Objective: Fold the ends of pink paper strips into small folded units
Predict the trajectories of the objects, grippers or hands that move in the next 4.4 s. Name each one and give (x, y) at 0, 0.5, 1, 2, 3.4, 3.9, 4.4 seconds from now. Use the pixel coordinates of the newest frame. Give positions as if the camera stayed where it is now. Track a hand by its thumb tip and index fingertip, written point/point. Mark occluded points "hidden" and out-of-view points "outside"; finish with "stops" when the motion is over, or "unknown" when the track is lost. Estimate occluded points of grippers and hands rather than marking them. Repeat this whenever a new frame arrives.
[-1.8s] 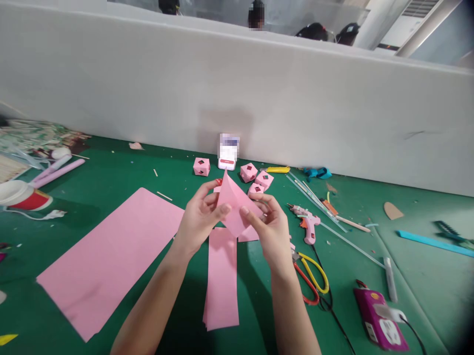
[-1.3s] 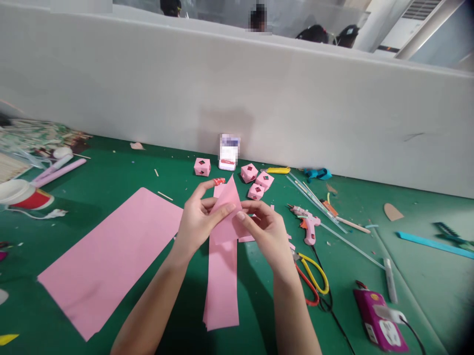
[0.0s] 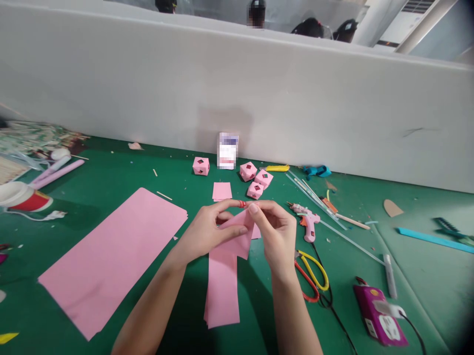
pink paper piece: (238, 235) (237, 234) (238, 234) (233, 236) (226, 216) (232, 224) (234, 225)
left hand: (249, 227)/(246, 208) (246, 225)/(245, 207) (244, 227)/(245, 210) (243, 227)/(241, 205) (224, 199)/(214, 183) (218, 195)/(204, 182) (225, 202)/(210, 184)
right hand: (251, 205)/(248, 207) (251, 205)/(248, 206) (252, 208)/(247, 212) (273, 198)/(248, 204) (236, 217)/(232, 220) (239, 218)/(235, 210) (243, 218)/(238, 212)

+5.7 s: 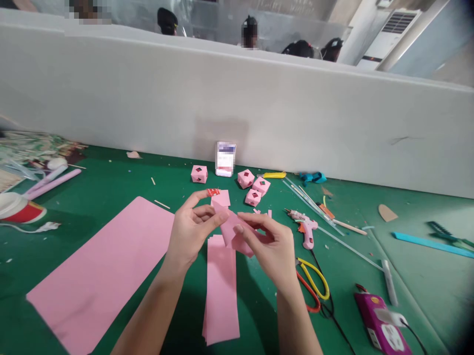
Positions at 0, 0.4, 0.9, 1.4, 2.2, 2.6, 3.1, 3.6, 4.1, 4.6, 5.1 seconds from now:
pink paper piece: (232, 230) (232, 231) (232, 231) (233, 231) (242, 238) (246, 233) (249, 228) (244, 233) (243, 236) (241, 241) (242, 241)
left hand: (231, 214)/(217, 193) (229, 213)/(216, 193) (229, 213)/(214, 191) (230, 213)/(215, 193) (238, 220)/(224, 200) (243, 229)/(234, 203) (238, 224)/(235, 201) (235, 217)/(225, 200) (237, 222)/(232, 204) (239, 223)/(234, 206) (239, 225)/(236, 209)
right hand: (238, 225)/(236, 217) (238, 226)/(237, 218) (238, 227)/(236, 217) (239, 226)/(238, 216) (246, 219)/(242, 222) (251, 216)/(247, 220) (261, 212)/(258, 214) (251, 218)/(251, 210) (243, 221)/(242, 222) (249, 218)/(249, 222) (247, 221)/(247, 226)

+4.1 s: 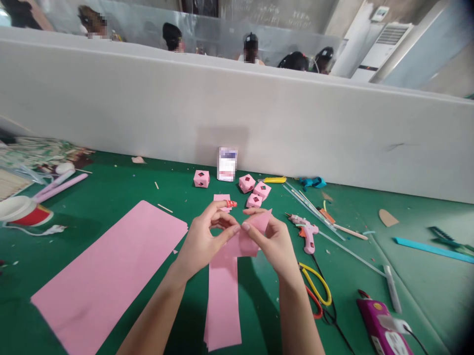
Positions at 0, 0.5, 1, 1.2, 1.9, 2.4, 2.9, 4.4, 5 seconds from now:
pink paper piece: (245, 239) (243, 243) (244, 243) (242, 241) (240, 239) (238, 239) (236, 238) (228, 232) (231, 227)
left hand: (239, 225)/(234, 208) (241, 226)/(236, 209) (241, 228)/(238, 212) (242, 229)/(236, 211) (242, 228)/(234, 211) (242, 228)/(232, 204) (241, 228)/(229, 199) (233, 219)/(222, 202) (234, 220)/(227, 200)
right hand: (245, 224)/(244, 225) (251, 221)/(250, 225) (249, 224)/(249, 229) (246, 225)/(247, 230) (246, 225)/(247, 230) (244, 224)/(244, 230) (243, 227)/(241, 231) (270, 252)/(249, 218) (247, 220)/(241, 224)

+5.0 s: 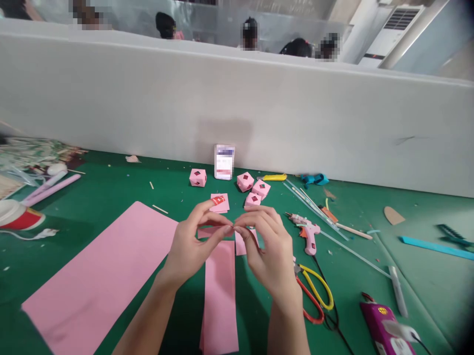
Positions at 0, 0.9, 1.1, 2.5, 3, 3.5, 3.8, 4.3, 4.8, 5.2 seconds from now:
pink paper piece: (224, 233) (221, 227) (220, 223) (226, 230) (230, 229) (229, 228) (227, 231) (220, 217) (227, 230) (228, 235)
left hand: (229, 225)/(221, 203) (220, 223)/(219, 202) (219, 222)/(218, 200) (224, 225)/(224, 208) (214, 221)/(219, 204) (222, 223)/(221, 206) (223, 225)/(226, 210) (204, 214)/(206, 196) (221, 225)/(225, 207) (222, 225)/(226, 208)
right hand: (242, 225)/(235, 230) (238, 222)/(235, 224) (236, 221)/(234, 217) (232, 224)/(228, 230) (247, 222)/(245, 226) (248, 223)/(244, 228) (235, 227)/(231, 230) (261, 220)/(259, 219) (239, 227)/(237, 230) (238, 229)/(236, 234)

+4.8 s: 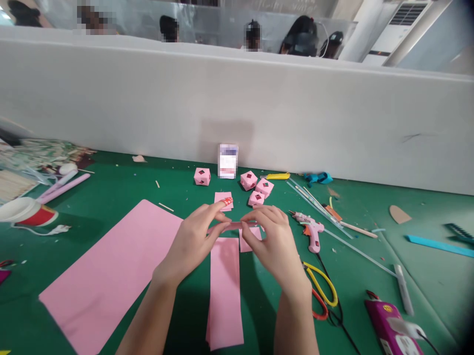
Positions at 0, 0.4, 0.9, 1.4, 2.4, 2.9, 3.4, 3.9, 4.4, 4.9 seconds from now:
pink paper piece: (233, 226) (234, 231) (227, 218) (226, 231) (236, 231) (235, 227) (233, 226) (230, 228) (224, 227) (222, 220)
left hand: (227, 221)/(231, 204) (227, 221)/(231, 205) (217, 211)/(214, 191) (229, 214)/(215, 195) (225, 218)/(216, 197) (224, 217)/(211, 197) (224, 214)/(207, 195) (228, 214)/(214, 197) (227, 213)/(218, 201) (219, 209)/(213, 197)
right hand: (244, 224)/(242, 226) (243, 226)/(241, 230) (247, 220)/(243, 214) (227, 232)/(228, 212) (232, 230)/(221, 224) (234, 228)/(230, 223) (242, 217)/(243, 214) (238, 219)/(239, 212) (236, 224)/(237, 222) (241, 218)/(235, 215)

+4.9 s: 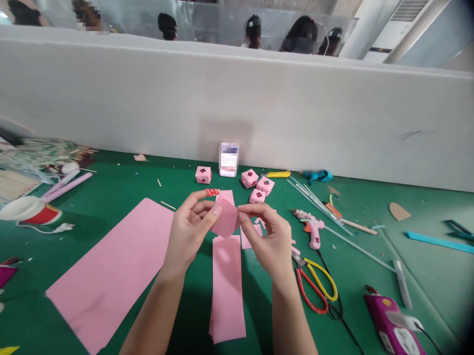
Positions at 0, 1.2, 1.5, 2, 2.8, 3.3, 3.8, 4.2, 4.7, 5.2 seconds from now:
pink paper piece: (224, 217) (223, 218) (224, 216) (225, 220) (224, 222) (225, 224) (226, 224) (224, 223) (237, 211) (237, 221)
left hand: (221, 205)/(215, 194) (220, 206)/(206, 195) (218, 205)/(203, 192) (219, 209)/(208, 195) (218, 207)/(204, 192) (219, 206)/(207, 195) (221, 209)/(210, 196) (219, 206)/(204, 196) (227, 213)/(206, 186) (235, 217)/(225, 191)
right hand: (243, 214)/(237, 211) (240, 214)/(239, 213) (240, 215)/(240, 211) (241, 217)/(241, 216) (240, 217)/(241, 223) (239, 218)/(238, 218) (241, 217)/(239, 219) (238, 220)/(237, 223) (254, 208)/(252, 209) (246, 214)/(245, 216)

